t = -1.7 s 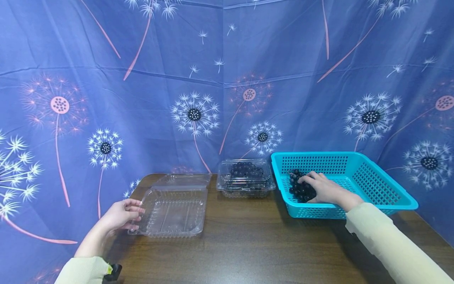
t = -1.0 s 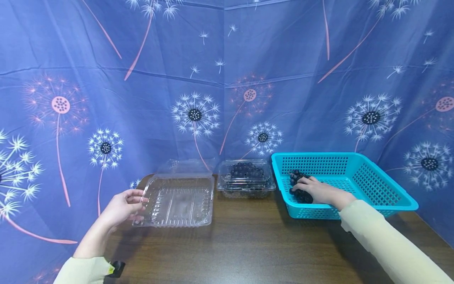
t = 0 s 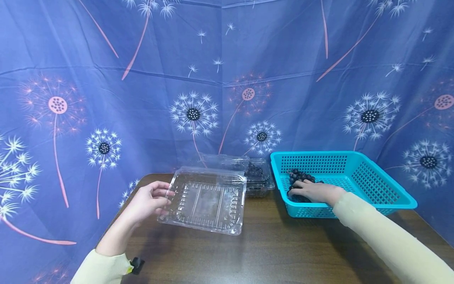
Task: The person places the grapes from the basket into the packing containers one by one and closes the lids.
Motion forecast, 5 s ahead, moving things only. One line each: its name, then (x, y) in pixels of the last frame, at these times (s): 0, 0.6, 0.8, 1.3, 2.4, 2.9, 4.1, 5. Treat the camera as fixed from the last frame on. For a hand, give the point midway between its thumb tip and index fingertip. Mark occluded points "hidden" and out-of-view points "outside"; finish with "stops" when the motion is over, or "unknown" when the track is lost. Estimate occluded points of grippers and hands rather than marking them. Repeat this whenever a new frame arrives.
clear plastic clamshell container: (209, 196) (227, 199) (230, 200) (237, 201) (242, 200) (243, 202) (246, 207) (246, 207)
small bunch of glossy black grapes: (300, 197) (300, 197) (301, 197) (301, 197) (301, 194) (302, 189) (302, 179) (293, 175)
left hand: (172, 195) (191, 199) (195, 201) (204, 207) (211, 215) (212, 218) (216, 226) (218, 226)
right hand: (305, 197) (307, 197) (306, 199) (306, 197) (308, 196) (307, 195) (307, 185) (296, 182)

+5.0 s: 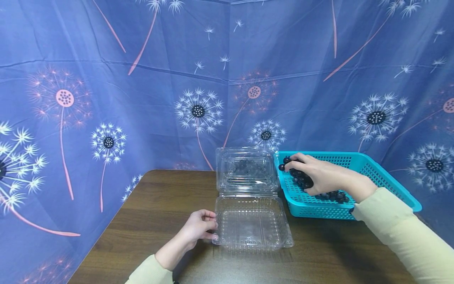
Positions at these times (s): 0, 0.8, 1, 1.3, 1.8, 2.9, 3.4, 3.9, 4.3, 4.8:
small bunch of glossy black grapes: (298, 174) (283, 180) (280, 184) (276, 188) (266, 197) (246, 212) (240, 221) (238, 227) (236, 228) (235, 229)
right hand: (300, 182) (287, 191) (283, 193) (278, 198) (268, 208) (247, 223) (243, 234) (241, 238) (239, 240) (239, 241)

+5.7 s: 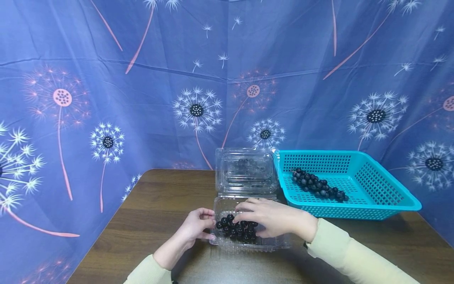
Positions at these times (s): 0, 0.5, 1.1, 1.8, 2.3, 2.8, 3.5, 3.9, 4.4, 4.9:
right hand: (249, 231) (259, 218) (268, 206) (285, 188) (296, 181) (306, 175) (316, 177) (318, 178) (318, 181) (318, 183)

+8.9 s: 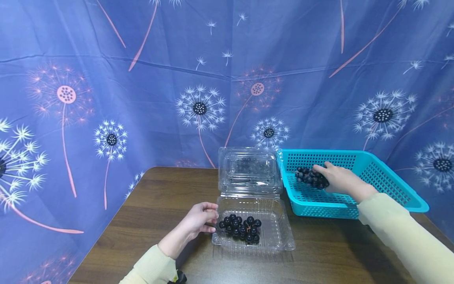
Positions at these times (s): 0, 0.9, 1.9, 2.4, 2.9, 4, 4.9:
long bunch of blue-black grapes: (314, 178) (314, 174) (311, 168) (306, 169) (300, 171) (280, 184) (264, 196)
right hand: (325, 181) (323, 178) (322, 173) (317, 173) (311, 176) (289, 189) (274, 201)

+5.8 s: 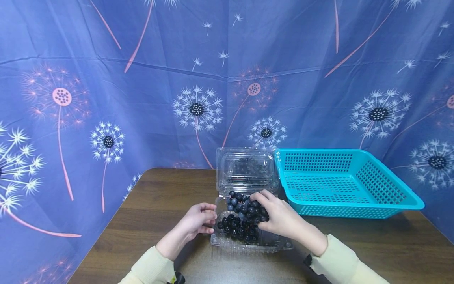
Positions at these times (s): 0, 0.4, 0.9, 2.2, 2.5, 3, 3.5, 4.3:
long bunch of blue-black grapes: (250, 209) (249, 210) (248, 210) (252, 212) (256, 213) stops
right hand: (259, 214) (258, 215) (257, 215) (260, 213) (264, 213) (275, 216) (287, 220) (294, 226)

